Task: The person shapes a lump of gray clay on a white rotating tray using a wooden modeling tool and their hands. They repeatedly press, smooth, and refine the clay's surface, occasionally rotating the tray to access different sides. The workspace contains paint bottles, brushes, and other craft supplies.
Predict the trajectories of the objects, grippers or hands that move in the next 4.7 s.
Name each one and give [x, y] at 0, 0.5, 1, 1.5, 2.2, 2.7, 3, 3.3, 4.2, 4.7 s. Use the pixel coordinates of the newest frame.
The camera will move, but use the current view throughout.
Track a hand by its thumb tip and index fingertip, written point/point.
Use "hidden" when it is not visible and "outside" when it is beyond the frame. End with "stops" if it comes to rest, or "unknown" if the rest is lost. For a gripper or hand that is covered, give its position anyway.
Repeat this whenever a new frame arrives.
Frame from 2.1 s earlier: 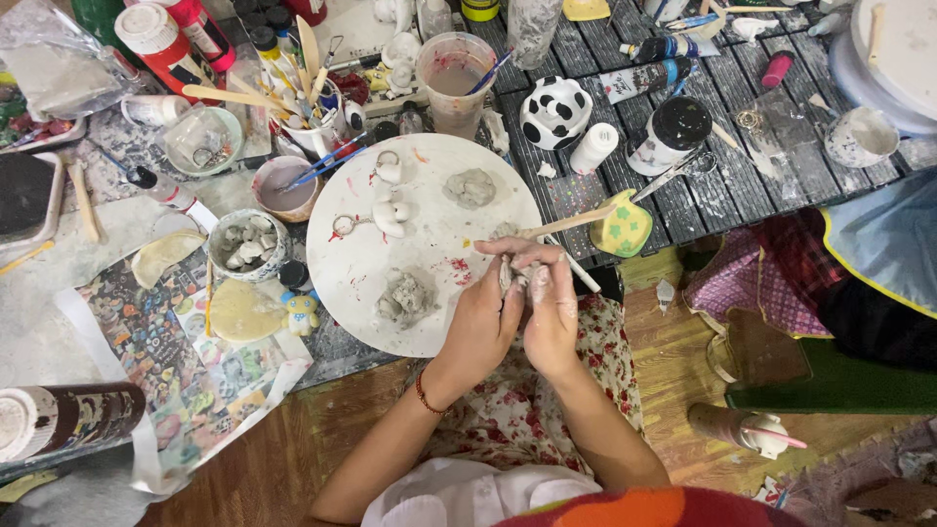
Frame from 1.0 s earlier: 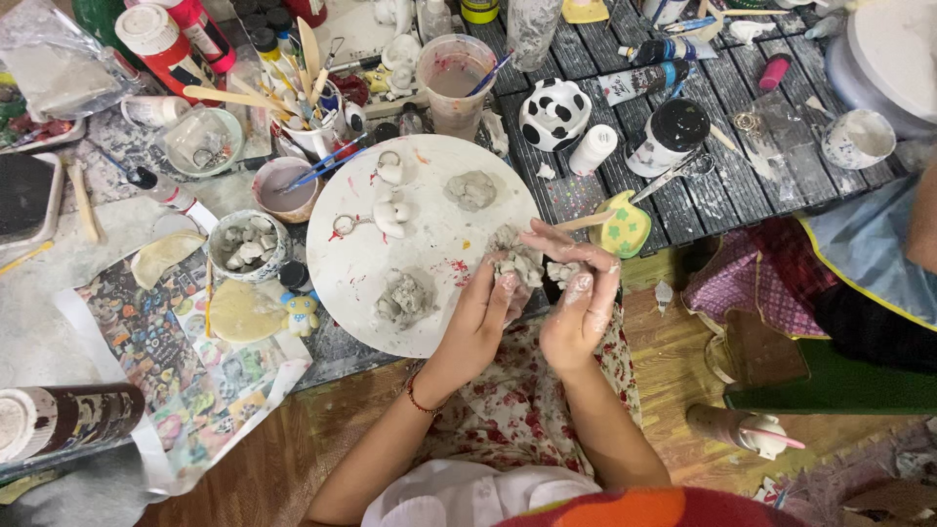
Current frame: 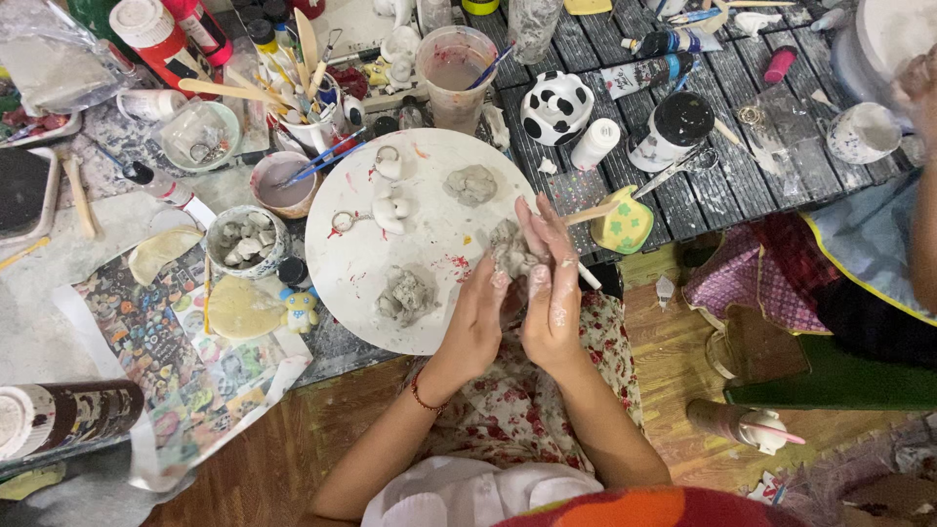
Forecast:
large gray clay lump: [517, 259] [511, 261] [511, 260] [506, 264] [503, 262] [505, 269] [539, 273] [542, 277] [514, 258] [521, 258]
left hand: [501, 272]/[512, 239] [491, 283]/[492, 250] [506, 278]/[507, 246] [496, 273]/[505, 256] [509, 270]/[515, 261] [490, 268]/[518, 221] [525, 273]/[561, 258] [524, 277]/[542, 269] [489, 267]/[514, 265] [546, 286]/[523, 227]
right hand: [537, 263]/[535, 222] [503, 281]/[515, 224] [512, 271]/[510, 241] [512, 272]/[516, 248] [556, 288]/[519, 216] [504, 282]/[514, 248] [534, 285]/[521, 271] [542, 291]/[527, 268] [535, 263]/[540, 256] [544, 253]/[556, 260]

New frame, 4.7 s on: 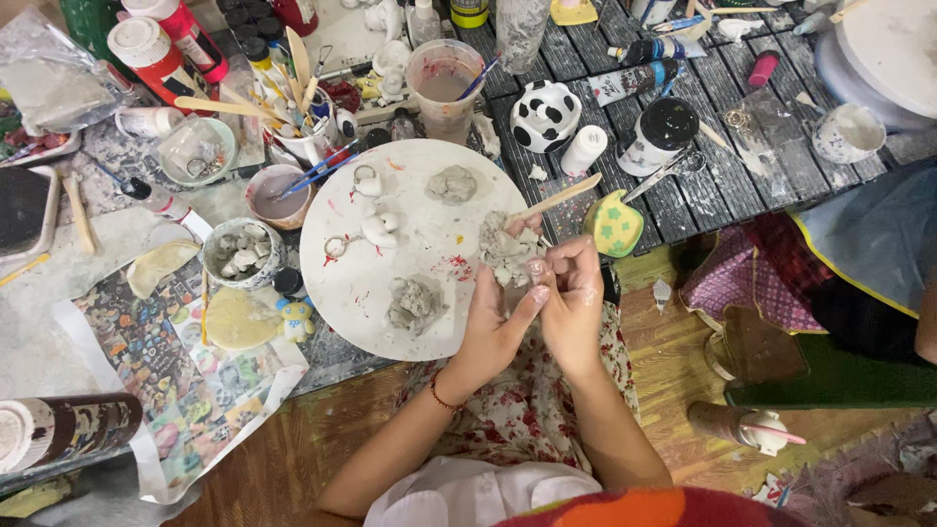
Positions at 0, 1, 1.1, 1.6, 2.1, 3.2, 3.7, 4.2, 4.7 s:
large gray clay lump: [515, 263] [494, 270] [504, 272] [520, 274] [520, 266] [526, 264] [526, 278] [534, 265] [515, 282]
left hand: [541, 291]/[516, 233] [462, 267]/[478, 251] [465, 267]/[512, 265] [509, 277]/[518, 269] [522, 285]/[510, 241] [524, 279]/[534, 260] [527, 292]/[526, 286] [533, 288]/[533, 256] [494, 267]/[506, 260]
right hand: [538, 259]/[550, 265] [497, 290]/[527, 266] [505, 283]/[533, 261] [523, 286]/[533, 263] [523, 285]/[541, 262] [543, 269]/[521, 243] [537, 274]/[515, 265] [561, 267]/[536, 240] [549, 262]/[523, 231]

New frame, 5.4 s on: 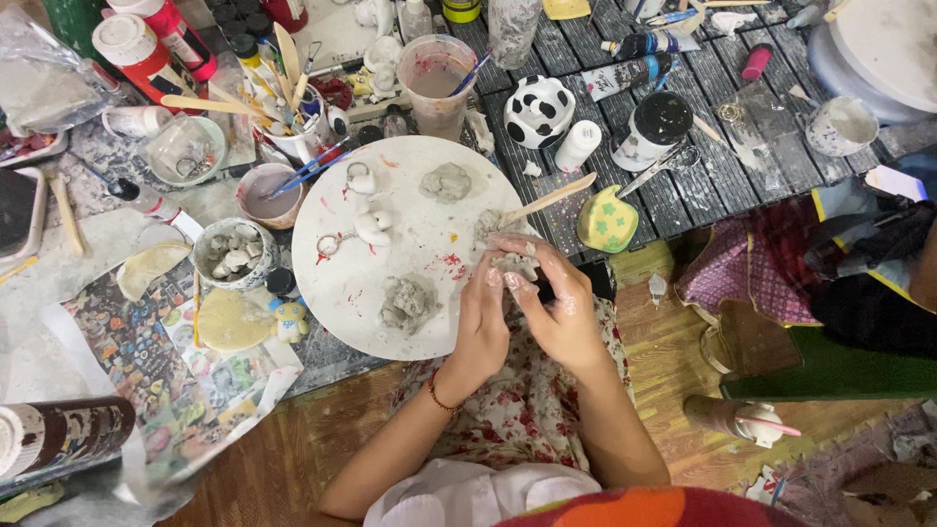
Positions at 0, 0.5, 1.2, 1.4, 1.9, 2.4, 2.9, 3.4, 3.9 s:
large gray clay lump: [515, 268] [516, 271] [514, 264] [512, 266] [493, 256] [485, 247] [491, 240] [480, 248] [466, 270]
wooden modeling tool: [549, 198] [549, 198] [549, 198] [549, 198] [549, 198] [549, 198] [549, 198] [549, 198] [548, 225]
left hand: [495, 274]/[516, 255] [482, 269]/[497, 243] [489, 253]/[519, 237] [485, 252]/[512, 237] [472, 244]/[498, 239] [458, 237]/[493, 213] [469, 248]/[494, 214] [468, 254]/[456, 210] [450, 266]/[458, 233]
right hand: [514, 273]/[505, 243] [518, 275]/[514, 248] [522, 270]/[510, 232] [530, 263]/[525, 233] [521, 273]/[527, 250] [509, 282]/[518, 265] [501, 262]/[517, 252] [578, 235]/[587, 211] [555, 219]/[552, 220]

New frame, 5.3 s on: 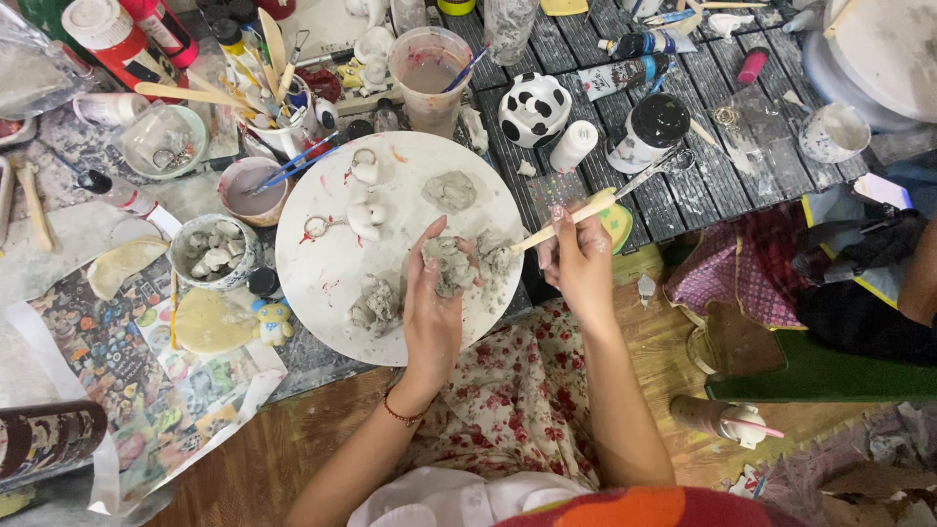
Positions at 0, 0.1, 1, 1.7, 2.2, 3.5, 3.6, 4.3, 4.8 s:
large gray clay lump: [449, 263] [448, 264] [496, 303] [503, 316] [501, 329] [469, 271] [458, 273] [463, 276] [457, 265]
wooden modeling tool: [564, 221] [564, 229] [558, 280] [561, 289] [562, 294] [564, 218] [548, 214] [527, 233] [524, 222]
left hand: [433, 263]/[443, 228] [457, 271]/[454, 230] [468, 279]/[492, 275] [489, 282]/[513, 290] [502, 295]/[523, 311] [465, 289]/[455, 252] [452, 286]/[443, 253] [438, 279]/[453, 242] [444, 264]/[460, 229]
right hand: [563, 212]/[555, 223] [564, 217]/[555, 226] [579, 268]/[569, 276] [579, 271]/[566, 279] [577, 278]/[566, 286] [582, 196]/[561, 211] [566, 190]/[547, 202] [537, 211]/[522, 219] [576, 229]/[596, 211]

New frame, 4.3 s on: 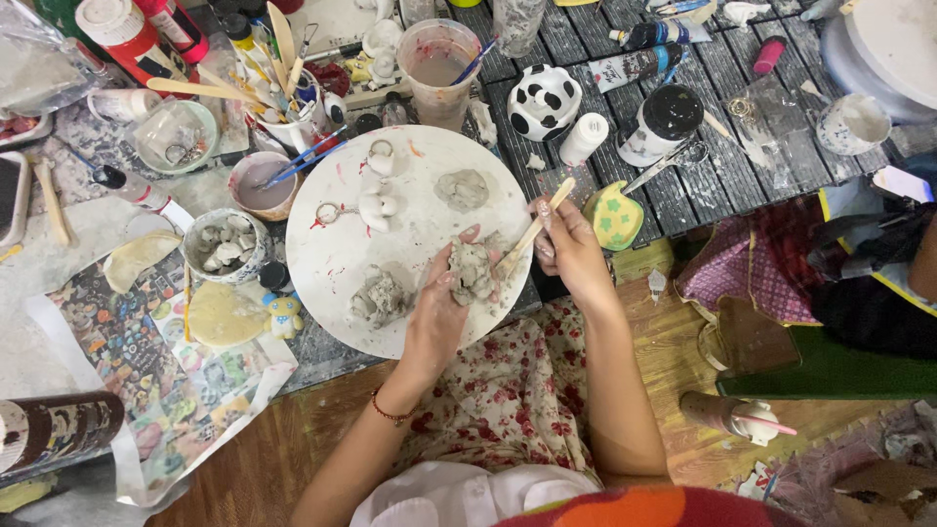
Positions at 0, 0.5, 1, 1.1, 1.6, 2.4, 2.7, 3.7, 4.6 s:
large gray clay lump: [471, 271] [466, 260] [483, 268] [490, 271] [502, 263] [499, 275] [511, 279] [508, 259] [512, 266]
wooden modeling tool: [536, 227] [526, 210] stops
left hand: [446, 274]/[461, 236] [453, 258]/[469, 223] [471, 270]/[487, 237] [476, 270]/[491, 246] [484, 280]/[489, 244] [489, 284]/[495, 263] [496, 283]/[501, 269] [522, 297]/[499, 243] [503, 273]/[501, 248]
right hand: [546, 206]/[531, 213] [585, 223]/[606, 205] [475, 305]/[519, 264] [477, 307]/[523, 268] [508, 281]/[520, 239] [503, 278]/[511, 248] [517, 284]/[525, 254] [561, 313]/[557, 206] [519, 281]/[521, 238]

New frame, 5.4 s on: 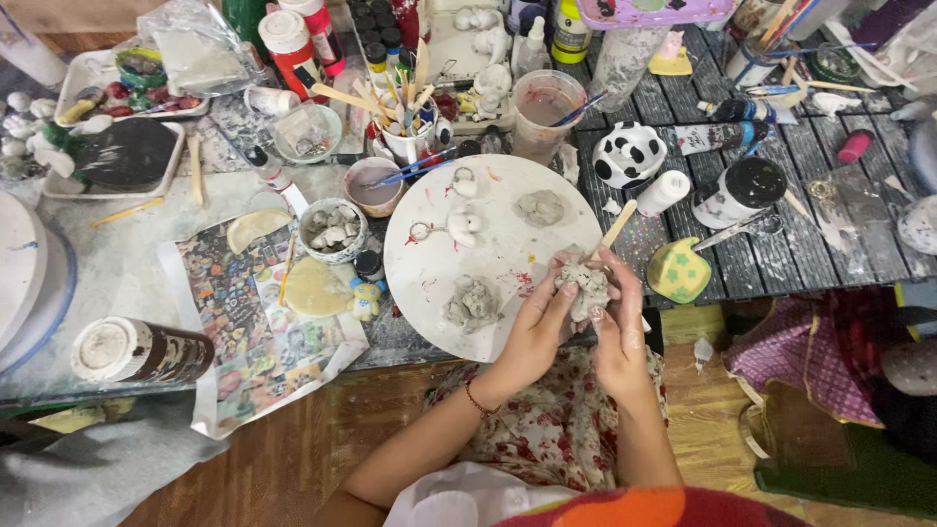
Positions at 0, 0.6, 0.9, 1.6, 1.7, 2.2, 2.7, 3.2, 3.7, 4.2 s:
large gray clay lump: [583, 288] [581, 291] [593, 290] [594, 301] [593, 305] [602, 292] [589, 285] [584, 294] [603, 283] [603, 290]
left hand: [567, 291]/[579, 262] [548, 283]/[569, 262] [554, 287]/[578, 265] [572, 302]/[594, 282] [549, 287]/[588, 276] [591, 298]/[595, 268] [579, 292]/[582, 271] [571, 291]/[573, 273] [581, 295]/[593, 286] [571, 293]/[578, 288]
right hand: [600, 306]/[607, 257] [579, 314]/[602, 270] [582, 311]/[609, 278] [607, 308]/[605, 284] [606, 309]/[603, 284] [620, 311]/[614, 275] [599, 302]/[604, 283] [587, 301]/[598, 284] [620, 294]/[617, 280] [619, 292]/[605, 269]

